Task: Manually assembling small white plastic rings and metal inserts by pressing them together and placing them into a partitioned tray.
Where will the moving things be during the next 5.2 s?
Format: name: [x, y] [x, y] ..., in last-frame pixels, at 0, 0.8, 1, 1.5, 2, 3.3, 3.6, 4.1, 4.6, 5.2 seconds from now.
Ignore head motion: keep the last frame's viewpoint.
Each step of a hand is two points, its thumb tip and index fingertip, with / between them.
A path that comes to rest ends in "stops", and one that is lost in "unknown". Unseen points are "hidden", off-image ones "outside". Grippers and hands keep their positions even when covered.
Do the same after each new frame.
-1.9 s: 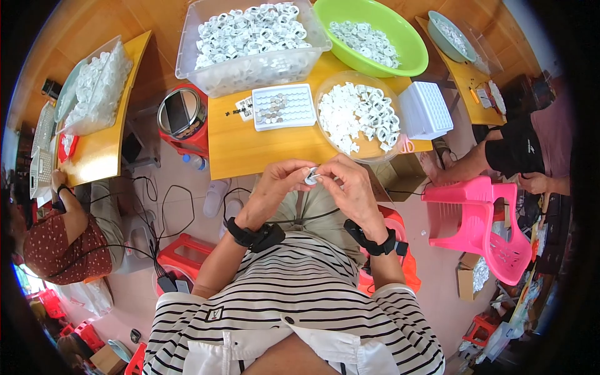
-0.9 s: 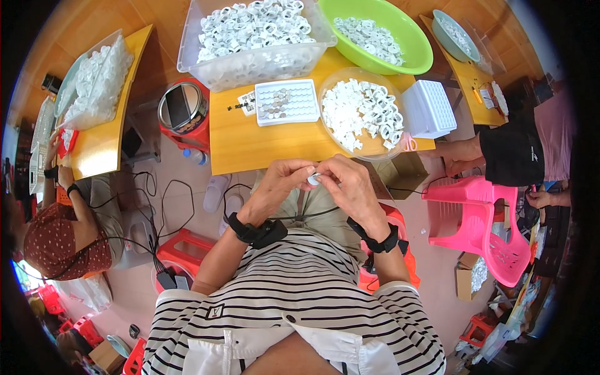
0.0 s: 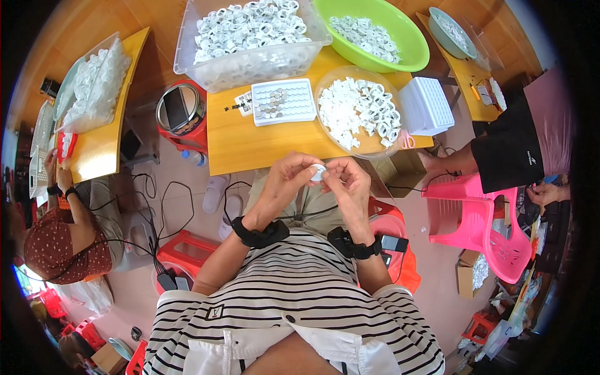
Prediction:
round white plastic housing: [318, 172] [310, 167] [314, 165] [315, 164] [314, 167] [315, 159] hidden hidden hidden hidden
left hand: [315, 169]/[322, 165] [310, 167]/[313, 161] [306, 161]/[312, 154] [308, 165]/[316, 155] [304, 170]/[315, 160] [287, 162]/[285, 157] [266, 143]/[261, 144] [268, 139]/[264, 143] [254, 127]/[250, 138] [256, 125]/[249, 132]
right hand: [324, 174]/[326, 166] [315, 169]/[317, 168] [321, 165]/[322, 160] [317, 168]/[320, 155] [315, 171]/[319, 162] [325, 161]/[326, 155] [408, 68]/[410, 62] [340, 181]/[338, 175] [334, 214]/[339, 203] [355, 209]/[353, 199]

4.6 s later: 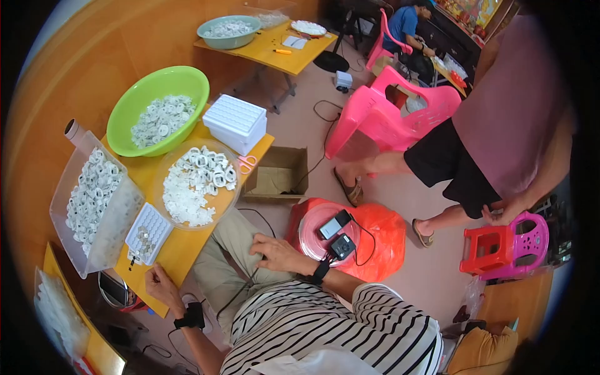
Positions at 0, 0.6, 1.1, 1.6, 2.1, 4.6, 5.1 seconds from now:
round white plastic housing: hidden hidden hidden hidden hidden [203, 183] [188, 189]
black cable: [253, 275] [267, 259] [265, 251] [255, 256] [246, 280] [265, 275] [265, 275]
left hand: [154, 265]/[161, 273] [153, 262]/[156, 270] [153, 260]/[156, 267] [125, 307]/[128, 302] [124, 332]/[126, 327] outside outside
right hand: [260, 263]/[254, 253] [282, 234]/[274, 229] [279, 235]/[274, 231] [286, 232]/[284, 228] [260, 269]/[260, 265] [206, 182]/[205, 177] [196, 189]/[193, 182]

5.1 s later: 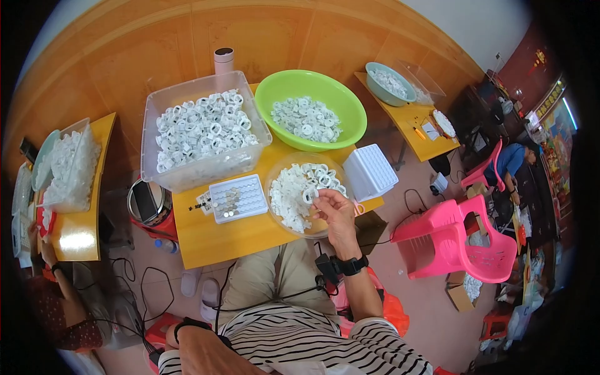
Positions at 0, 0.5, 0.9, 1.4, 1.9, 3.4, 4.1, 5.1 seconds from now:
round white plastic housing: [310, 195] [307, 196] [298, 198] [284, 211] [235, 236] [230, 224] [232, 227] [233, 228]
left hand: outside outside outside outside/[233, 373] [228, 239]/[234, 228] [222, 223]/[227, 218] [228, 226]/[231, 220] [227, 226]/[234, 221]
right hand: [318, 200]/[318, 193] [313, 200]/[314, 193] [305, 202]/[306, 195] [291, 215]/[292, 207] [243, 238]/[242, 231] [239, 224]/[241, 222] [239, 227]/[238, 225] [239, 231]/[237, 228]

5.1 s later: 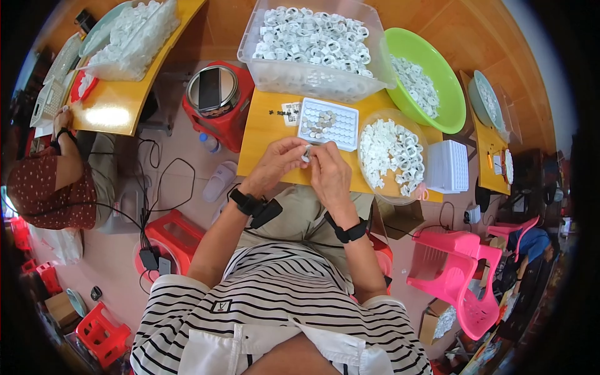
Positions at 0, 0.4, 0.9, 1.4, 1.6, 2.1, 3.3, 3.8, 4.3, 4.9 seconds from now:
silver button cell: hidden hidden [325, 132] [323, 137] [310, 148] [308, 150] hidden hidden hidden hidden
right hand: [314, 158]/[314, 154] [315, 153]/[321, 153] [328, 133]/[329, 130] [327, 137]/[326, 134] [322, 149]/[320, 145] [317, 155]/[315, 148] [313, 156]/[316, 151] [311, 158]/[312, 156] [311, 158]/[313, 157] [319, 166]/[324, 157]

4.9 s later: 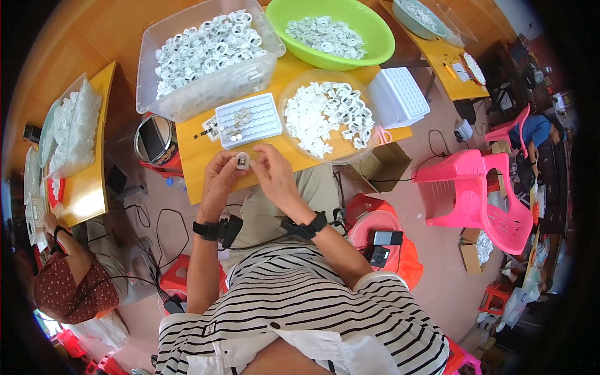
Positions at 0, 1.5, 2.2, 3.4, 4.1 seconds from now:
right hand: [257, 162]/[258, 152] [329, 133]/[325, 125] [365, 130]/[365, 122] [336, 131]/[334, 126] [333, 132]/[328, 129]

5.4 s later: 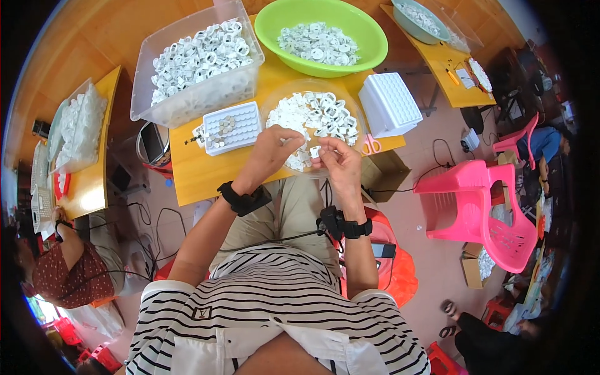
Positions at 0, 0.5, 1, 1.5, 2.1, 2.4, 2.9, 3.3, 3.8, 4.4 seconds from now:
round white plastic housing: hidden [282, 159] [249, 173] [247, 175] [251, 174] stops
small white plastic cover: [315, 152] [307, 155] [251, 171] [247, 174] hidden hidden hidden hidden hidden hidden
left hand: [300, 141]/[301, 139] [272, 155]/[289, 144] [239, 167]/[252, 161] [239, 169]/[253, 162] [249, 171]/[258, 162] [246, 169]/[254, 162] [251, 173]/[255, 165] [252, 174]/[254, 170] [242, 175]/[248, 163] [249, 180]/[253, 167]
right hand: [320, 150]/[318, 142] [312, 157]/[311, 147] [262, 171]/[256, 164] [257, 172]/[250, 166] [259, 172]/[256, 168] [264, 175]/[267, 166] [260, 175]/[261, 170] [259, 177]/[259, 174] [260, 172]/[260, 164] [257, 180]/[257, 165]

